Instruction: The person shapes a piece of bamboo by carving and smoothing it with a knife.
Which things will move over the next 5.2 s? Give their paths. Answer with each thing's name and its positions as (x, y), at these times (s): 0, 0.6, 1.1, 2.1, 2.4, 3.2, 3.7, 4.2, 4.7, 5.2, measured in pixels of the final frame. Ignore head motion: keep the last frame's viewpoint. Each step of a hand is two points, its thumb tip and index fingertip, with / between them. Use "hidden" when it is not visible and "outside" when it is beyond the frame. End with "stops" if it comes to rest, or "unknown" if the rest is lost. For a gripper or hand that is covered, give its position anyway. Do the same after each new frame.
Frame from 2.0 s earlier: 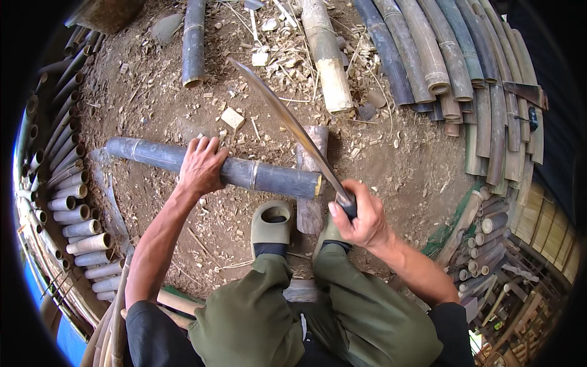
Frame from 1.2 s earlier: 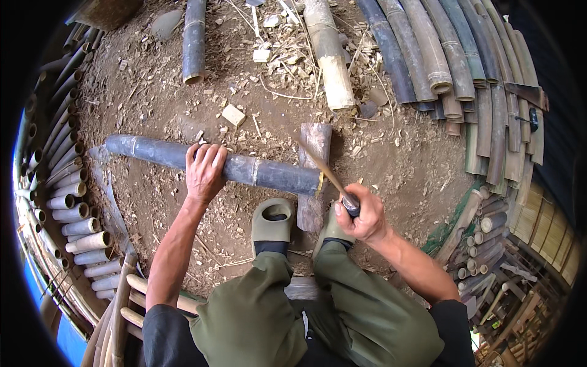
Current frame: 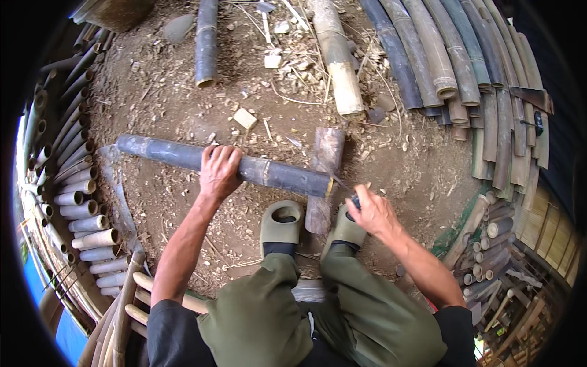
dark bamboo tube: (229, 165) (142, 86) (225, 165) (232, 165) stops
long machete knife: (326, 171) (393, 181) (363, 173) (335, 165) (319, 163) (329, 166) (328, 169) (332, 161) stops
left hand: (236, 165)/(238, 152) (149, 86)/(156, 83) (184, 144)/(191, 150) (253, 177)/(258, 157) (256, 168)/(258, 154) (251, 173)/(256, 158) (252, 181)/(254, 159) (253, 169)/(257, 152) (245, 185)/(256, 153) (247, 181)/(253, 161)
right hand: (349, 197)/(358, 190) (389, 220)/(390, 224) (370, 224)/(377, 214) (354, 203)/(364, 195) (349, 204)/(358, 193) (352, 203)/(361, 196) (350, 204)/(360, 192) (354, 190)/(363, 185) (352, 205)/(362, 196) (350, 202)/(360, 193)

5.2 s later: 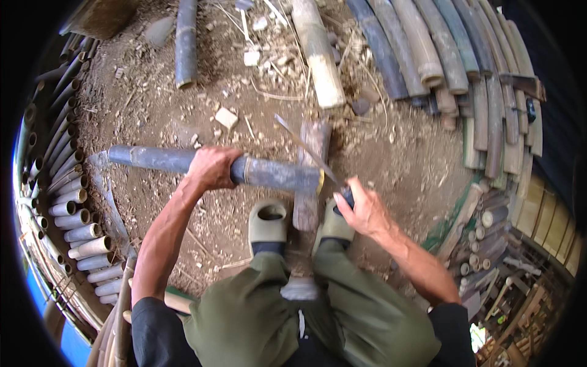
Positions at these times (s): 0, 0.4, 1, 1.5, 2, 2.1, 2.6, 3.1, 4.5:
long machete knife: (314, 155) (305, 143) (319, 161) (320, 160) (307, 147) (305, 135) (323, 171) (322, 158) (324, 153)
left hand: (233, 181)/(238, 160) (233, 169)/(235, 155) (231, 165)/(236, 150) (238, 176)/(239, 157) (231, 167)/(235, 151) (229, 167)/(232, 152) (234, 186)/(238, 156) (236, 173)/(237, 151) (205, 179)/(210, 144)
right hand: (337, 197)/(348, 188) (335, 197)/(344, 184) (343, 194)/(353, 187) (343, 196)/(354, 189) (335, 198)/(344, 185) (335, 204)/(345, 188) (341, 202)/(352, 186) (346, 198)/(355, 191) (348, 203)/(358, 188)

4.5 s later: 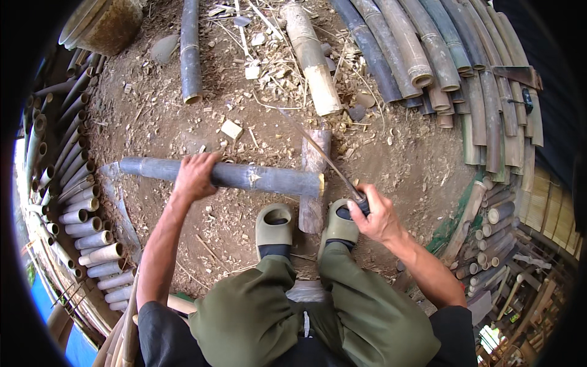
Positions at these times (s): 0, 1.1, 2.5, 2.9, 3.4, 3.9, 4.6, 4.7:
dark bamboo tube: (222, 174) (291, 188) (307, 200) (308, 200) (308, 199) (312, 196) (316, 196) (308, 196)
long machete knife: (325, 158) (349, 162) (328, 179) (372, 150) (378, 148) (374, 150) (380, 148) (341, 162)
left hand: (214, 187)/(217, 154) (241, 223)/(238, 199) (274, 244)/(270, 207) (274, 244)/(268, 208) (279, 239)/(273, 198) (285, 239)/(283, 196) (294, 233)/(294, 188) (292, 232)/(293, 188)
right hand: (349, 204)/(358, 190) (347, 200)/(344, 205) (361, 192)/(371, 197) (362, 184)/(371, 195) (366, 179)/(373, 190) (361, 181)/(370, 191) (373, 180)/(380, 188) (364, 186)/(373, 191)

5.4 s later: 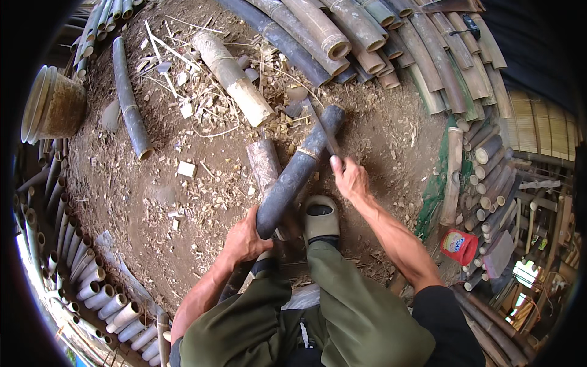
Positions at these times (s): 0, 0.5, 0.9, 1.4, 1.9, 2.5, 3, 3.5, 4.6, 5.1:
dark bamboo tube: (273, 207) (273, 209) (272, 207) (269, 209) (272, 207) (274, 208) (274, 208) (273, 209) (150, 174) (139, 295)
long machete knife: (322, 129) (328, 126) (286, 166) (281, 173) (281, 174) (324, 127) (319, 127) (306, 140) (302, 129) (307, 167)
left hand: (268, 245)/(253, 209) (269, 243)/(256, 207) (270, 241)/(254, 205) (268, 240)/(258, 208) (271, 242)/(256, 210) (271, 242)/(265, 212) (270, 247)/(255, 213) (268, 247)/(260, 214) (177, 215)/(193, 199) (162, 302)/(120, 261)
right hand: (321, 170)/(337, 177) (322, 165)/(337, 172) (315, 178)/(332, 179) (312, 177)/(330, 176) (315, 177)/(333, 177) (320, 171)/(337, 175) (324, 165)/(339, 169) (321, 169)/(337, 171) (310, 188)/(310, 167) (330, 217)/(333, 191)

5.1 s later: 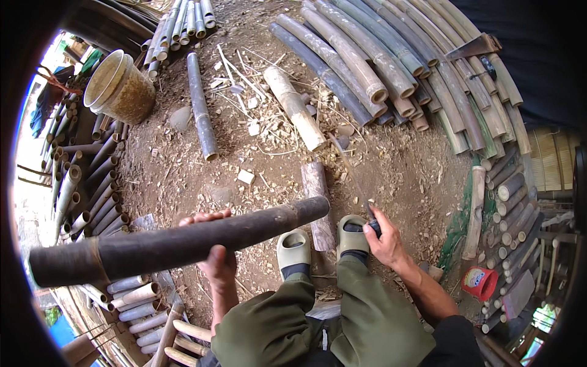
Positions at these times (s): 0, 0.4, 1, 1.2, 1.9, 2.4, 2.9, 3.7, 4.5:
dark bamboo tube: (197, 241) (229, 272) (235, 274) (241, 271) (203, 191) (265, 172) (304, 161) (300, 170) (304, 167)
long machete knife: (355, 183) (305, 222) (289, 235) (307, 213) (330, 198) (400, 160) (334, 156) (267, 233) (288, 189)
left hand: (219, 249)/(189, 212) (250, 302)/(205, 250) (261, 303)/(210, 256) (263, 306)/(211, 261) (290, 213)/(266, 190) (277, 208)/(283, 199) (277, 201)/(313, 211) (268, 224)/(307, 236) (272, 217)/(312, 235)
right hand: (369, 226)/(373, 206) (331, 250)/(338, 237) (322, 251)/(330, 240) (328, 240)/(334, 230) (347, 232)/(354, 224) (398, 206)/(402, 199) (362, 201)/(362, 188) (325, 216)/(327, 210) (332, 199)/(336, 198)

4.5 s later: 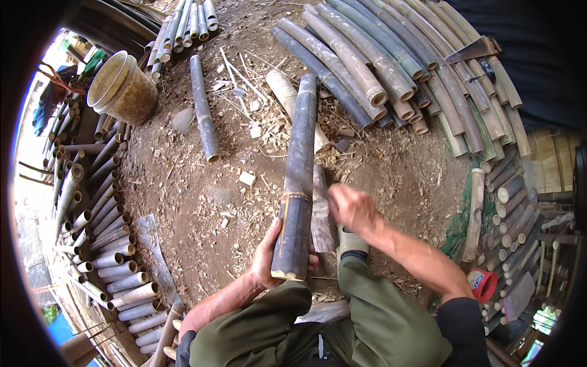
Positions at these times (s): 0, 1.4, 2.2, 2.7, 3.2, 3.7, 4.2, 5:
dark bamboo tube: (300, 170) (297, 167) (297, 166) (294, 166) (293, 165) (294, 164) (295, 163) (294, 159)
long machete knife: (284, 191) (268, 236) (272, 218) (266, 221) (269, 220) (272, 207) (274, 199) (297, 169)
left hand: (269, 218)/(308, 236) (268, 215)/(304, 228) (266, 214)/(307, 227) (264, 213)/(305, 226) (256, 214)/(303, 226) (264, 213)/(304, 222) (262, 212)/(300, 222) (277, 222)/(300, 226)
right hand: (327, 201)/(331, 199) (320, 208)/(326, 205) (319, 201)/(326, 202) (319, 201)/(324, 200) (315, 201)/(323, 201) (317, 202)/(323, 200) (317, 199)/(321, 194) (332, 180)/(336, 180)

